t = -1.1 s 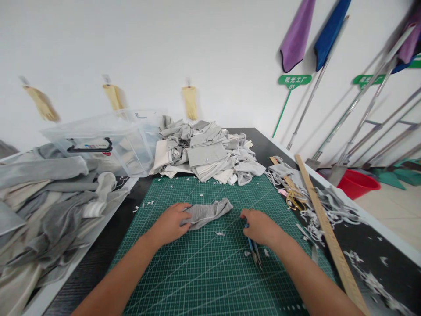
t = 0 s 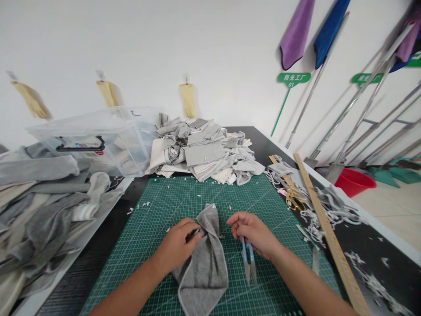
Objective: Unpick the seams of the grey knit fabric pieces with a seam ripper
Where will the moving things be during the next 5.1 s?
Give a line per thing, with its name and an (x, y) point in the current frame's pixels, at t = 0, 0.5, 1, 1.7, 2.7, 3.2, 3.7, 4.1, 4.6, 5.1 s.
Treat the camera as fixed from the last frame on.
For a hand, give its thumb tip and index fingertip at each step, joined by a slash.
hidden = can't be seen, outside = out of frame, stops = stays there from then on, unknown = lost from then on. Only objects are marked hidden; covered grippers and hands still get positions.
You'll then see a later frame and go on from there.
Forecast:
grey knit fabric piece: (203, 261) (202, 263) (220, 252) (220, 250) (219, 251) (218, 251) (218, 252) (217, 250) (214, 239) (209, 214)
blue-handled thread snips: (249, 259) (247, 286) (260, 259) (255, 254) (258, 266) (259, 266) (257, 265) (242, 244) (231, 232) (232, 218)
left hand: (200, 234)/(203, 232) (191, 241)/(196, 231) (173, 238)/(183, 225) (194, 238)/(200, 228) (193, 245)/(205, 235) (194, 241)/(198, 233) (196, 250)/(204, 225) (194, 266)/(200, 221) (204, 253)/(207, 222) (210, 239)/(214, 214)
right hand: (237, 233)/(228, 225) (223, 245)/(227, 253) (247, 229)/(248, 236) (241, 225)/(247, 231) (233, 242)/(229, 234) (234, 239)/(231, 234) (233, 236)/(232, 235) (235, 218)/(236, 223) (232, 237)/(229, 229) (233, 224)/(231, 213)

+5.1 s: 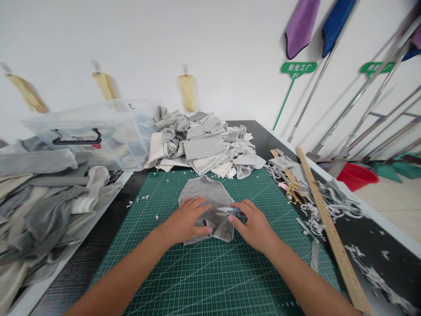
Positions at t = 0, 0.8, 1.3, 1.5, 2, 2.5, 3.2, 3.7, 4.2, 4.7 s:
grey knit fabric piece: (208, 207) (208, 205) (210, 220) (211, 224) (214, 219) stops
blue-handled thread snips: (232, 211) (228, 234) (245, 217) (236, 227) (236, 221) (233, 221) (230, 225) stops
left hand: (209, 231)/(213, 207) (211, 221)/(211, 226) (213, 227)/(211, 233) (210, 228)/(211, 225) (216, 241)/(217, 239) (240, 288)/(245, 249) stops
right hand: (232, 217)/(230, 206) (231, 233)/(227, 225) (237, 221)/(239, 228) (233, 229)/(239, 235) (228, 226)/(231, 220) (231, 224)/(230, 222) (230, 221)/(237, 231) stops

